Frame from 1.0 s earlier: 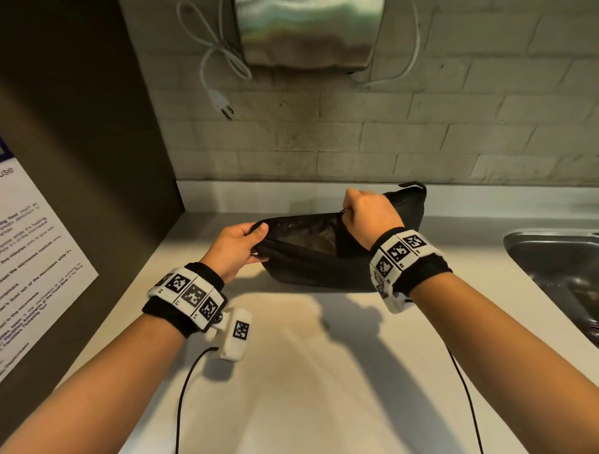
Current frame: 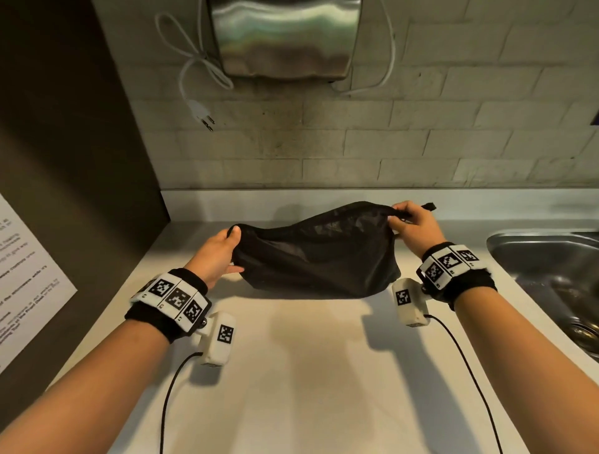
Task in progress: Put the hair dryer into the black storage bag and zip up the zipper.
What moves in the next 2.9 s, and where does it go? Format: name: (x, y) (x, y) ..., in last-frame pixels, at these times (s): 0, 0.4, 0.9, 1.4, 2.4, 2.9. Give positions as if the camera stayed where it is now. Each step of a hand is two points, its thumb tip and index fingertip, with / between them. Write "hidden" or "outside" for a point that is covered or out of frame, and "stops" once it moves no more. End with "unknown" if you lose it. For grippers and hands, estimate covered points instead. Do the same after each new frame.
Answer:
black zippered storage bag: (318, 255) (321, 251) (326, 256) (330, 255) (319, 240) (320, 239)
left hand: (238, 225)/(247, 230) (255, 222)/(259, 228) (249, 239)/(257, 231) (274, 247)/(271, 219) (267, 226)/(264, 226) (271, 227)/(265, 231)
right hand: (387, 220)/(387, 213) (399, 186)/(405, 175) (411, 202)/(389, 206) (390, 217)/(381, 199) (376, 211)/(360, 198) (372, 215)/(358, 201)

